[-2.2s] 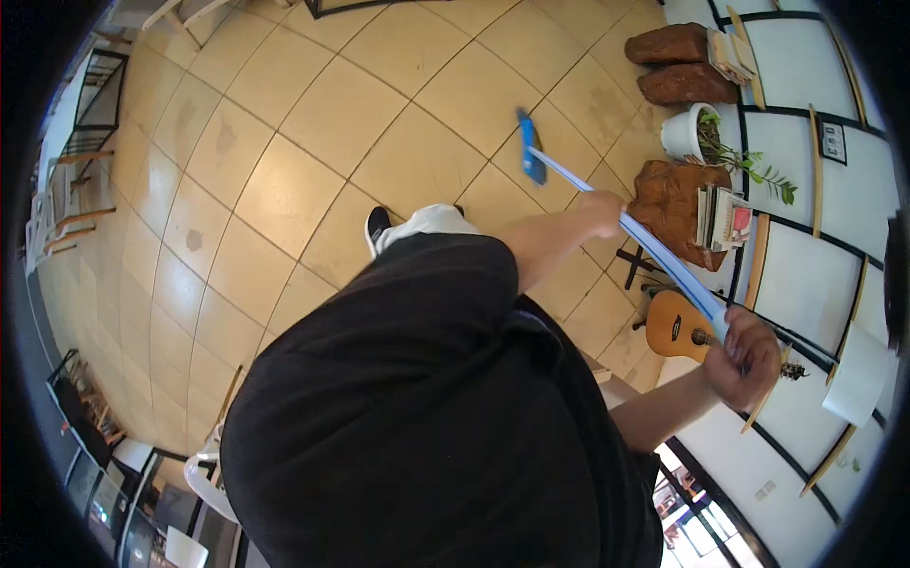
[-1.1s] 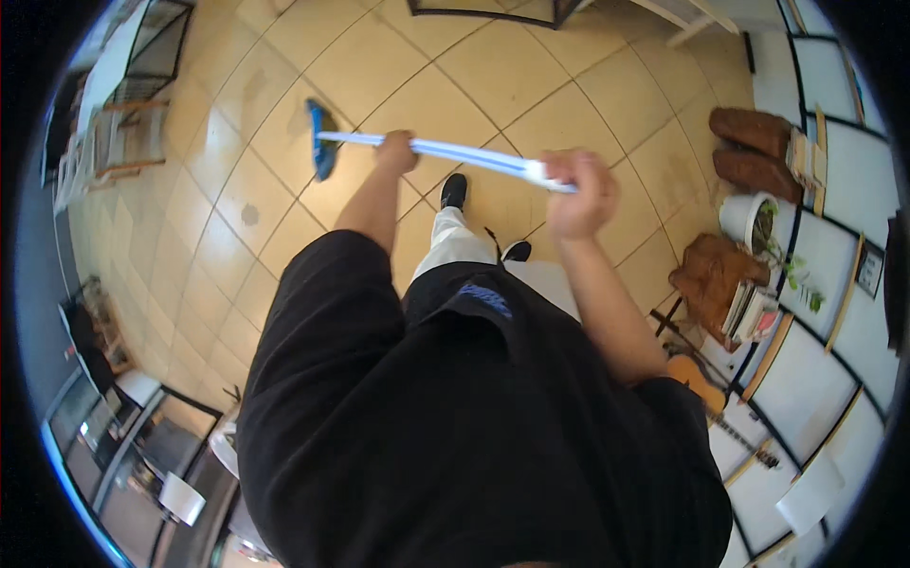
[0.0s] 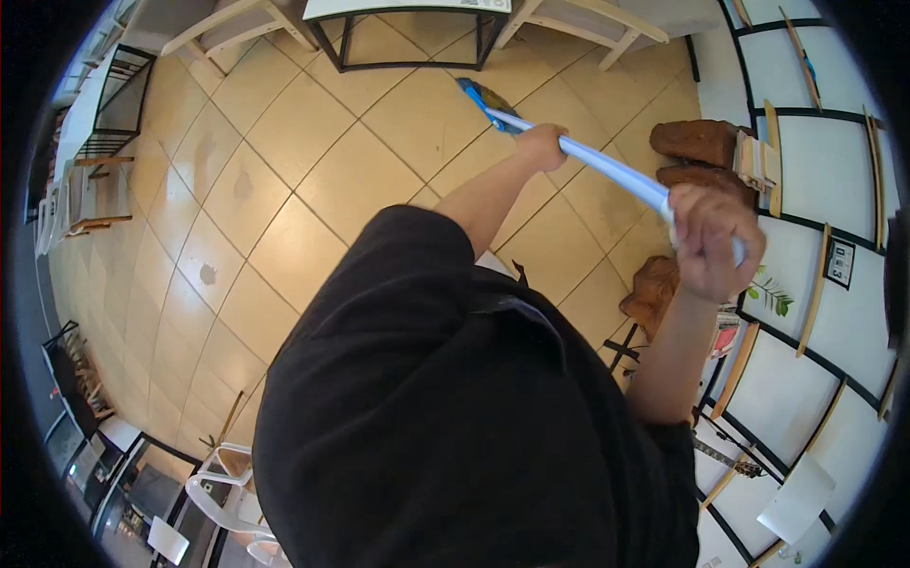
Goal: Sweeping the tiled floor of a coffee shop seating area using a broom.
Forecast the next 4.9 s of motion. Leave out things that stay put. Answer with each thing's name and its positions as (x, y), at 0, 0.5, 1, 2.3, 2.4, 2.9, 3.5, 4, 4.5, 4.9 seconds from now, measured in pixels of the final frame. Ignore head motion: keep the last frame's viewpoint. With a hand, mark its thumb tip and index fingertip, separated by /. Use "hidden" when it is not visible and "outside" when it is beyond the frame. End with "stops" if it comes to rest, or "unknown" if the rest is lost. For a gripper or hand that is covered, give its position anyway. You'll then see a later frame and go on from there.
blue broom with blue-and-white handle: (566, 145) (324, 172) (371, 231) (392, 339) (357, 336) (343, 342) (324, 277) (200, 220) (348, 114) (407, 84)
left hand: (565, 154)/(564, 147) (399, 162)/(401, 156) (416, 235)/(413, 228) (449, 355)/(453, 344) (412, 344)/(410, 331) (410, 342)/(404, 326) (406, 282)/(410, 273) (263, 228)/(268, 224) (437, 172)/(439, 163) (495, 132)/(497, 127)
right hand: (725, 229)/(709, 240) (578, 86)/(560, 129) (617, 299)/(599, 312) (580, 510)/(560, 515) (537, 481)/(518, 485) (549, 509)/(528, 509) (499, 497)/(484, 497) (303, 189)/(293, 220) unknown

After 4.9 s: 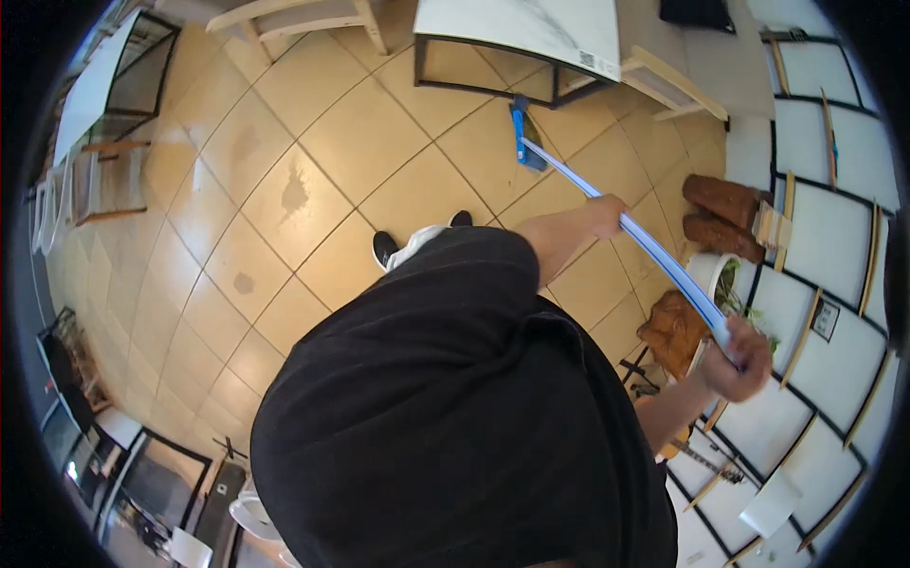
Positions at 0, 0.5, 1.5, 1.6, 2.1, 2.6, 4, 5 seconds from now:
blue broom with blue-and-white handle: (589, 190) (413, 157) (281, 142) (284, 169) (227, 242) (350, 362) (231, 406) (243, 378)
left hand: (623, 228)/(623, 223) (483, 168)/(479, 166) (373, 129)/(374, 126) (362, 164)/(365, 158) (292, 231)/(293, 228) (431, 377)/(438, 364) (267, 420)/(270, 413) (292, 379)/(294, 371)
right hand: (769, 359)/(747, 360) (735, 213)/(711, 241) (278, 140)/(337, 198) outside/(456, 57) (359, 187)/(351, 224) outside outside (344, 519)/(336, 516)

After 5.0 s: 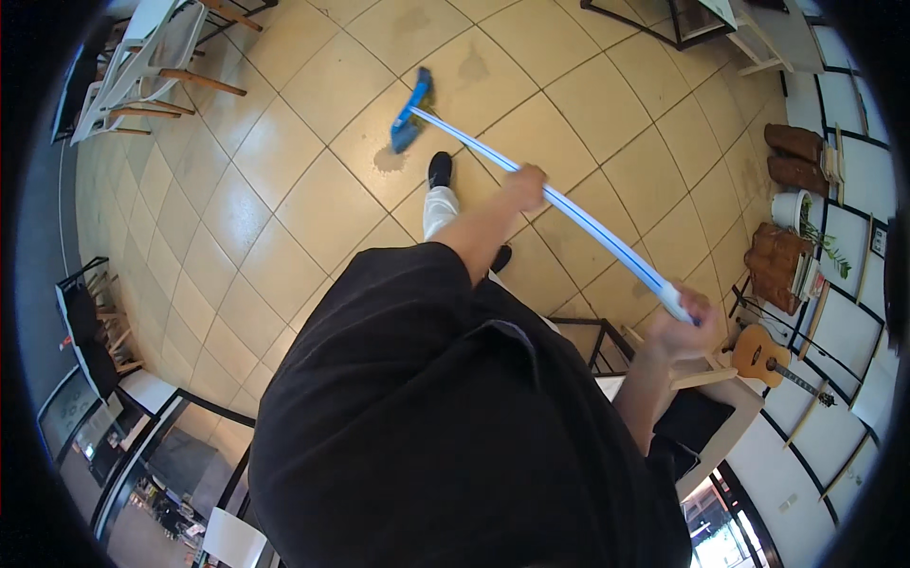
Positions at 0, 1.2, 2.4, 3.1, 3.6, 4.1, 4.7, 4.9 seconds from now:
blue broom with blue-and-white handle: (508, 165) (676, 46) outside outside outside outside outside outside
left hand: (545, 198)/(546, 190) (692, 111)/(691, 106) (637, 41)/(630, 38) outside outside outside outside (412, 11)/(412, 11)
right hand: (721, 314)/(703, 321) (867, 144)/(856, 157) (826, 86)/(819, 90) unknown

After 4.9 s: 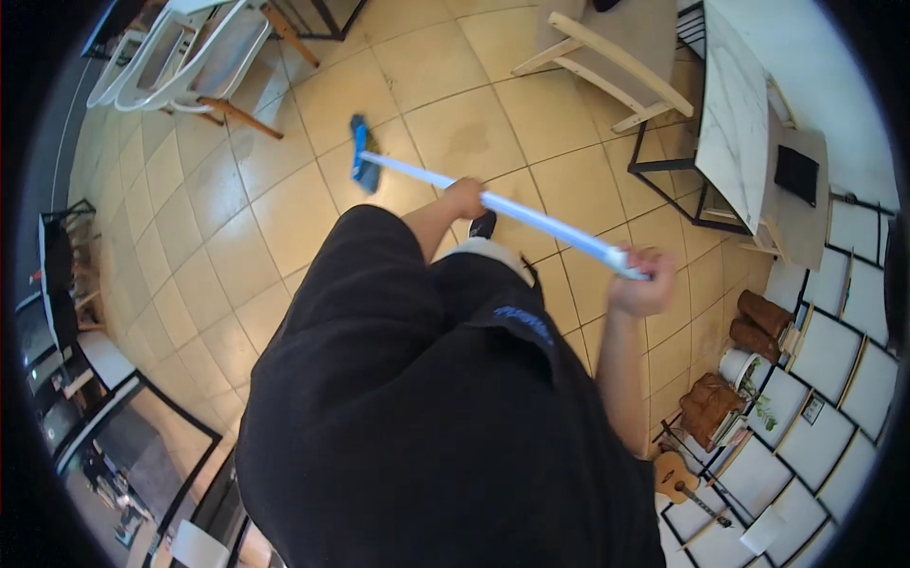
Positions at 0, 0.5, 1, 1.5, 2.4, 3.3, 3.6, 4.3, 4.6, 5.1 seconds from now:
blue broom with blue-and-white handle: (444, 182) (487, 223) (475, 85) (335, 114) outside (326, 64) outside outside outside outside
left hand: (478, 207)/(477, 202) (516, 258)/(517, 251) (530, 135)/(530, 127) (395, 138)/(397, 139) outside (390, 89)/(391, 93) (446, 30)/(443, 36) outside outside outside
right hand: (670, 256)/(651, 270) (683, 408)/(665, 418) (674, 158)/(654, 189) (544, 13)/(529, 30) outside outside outside unknown

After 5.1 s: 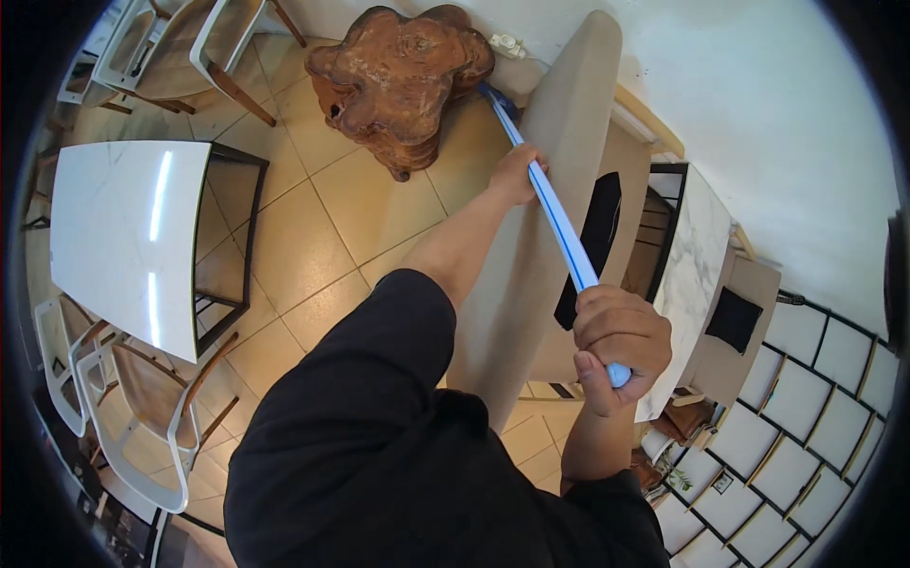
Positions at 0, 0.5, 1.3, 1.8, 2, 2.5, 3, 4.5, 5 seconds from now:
blue broom with blue-and-white handle: (535, 170) (471, 327) (402, 507) (381, 515) (404, 532) (346, 462) (301, 477) (268, 546) (131, 214)
left hand: (540, 172)/(535, 167) (495, 312)/(495, 301) (456, 466)/(459, 460) (428, 485)/(428, 479) (453, 502)/(453, 498) (407, 419)/(410, 416) (393, 450)/(397, 446) (333, 502)/(344, 504) (253, 189)/(258, 186)
right hand: (584, 351)/(598, 359) (469, 513)/(481, 519) outside outside outside outside outside outside outside/(210, 567)

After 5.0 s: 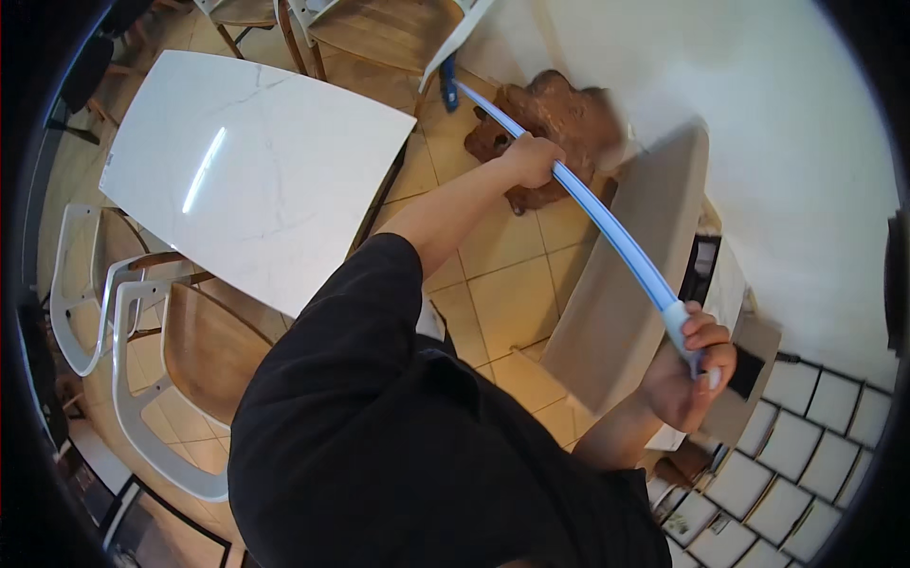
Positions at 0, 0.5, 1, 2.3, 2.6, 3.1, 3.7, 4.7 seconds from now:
blue broom with blue-and-white handle: (515, 131) (513, 129) (506, 270) (412, 512) (371, 539) (418, 563) (497, 533) (355, 562)
left hand: (547, 174)/(553, 174) (511, 155)/(510, 144) (499, 261)/(508, 253) (460, 482)/(465, 478) (414, 516)/(417, 510) (451, 534)/(447, 526) (533, 505)/(531, 501) (379, 530)/(373, 524)
right hand: (708, 379)/(705, 368) (594, 194)/(602, 214) (596, 406)/(583, 415) outside outside outside outside outside

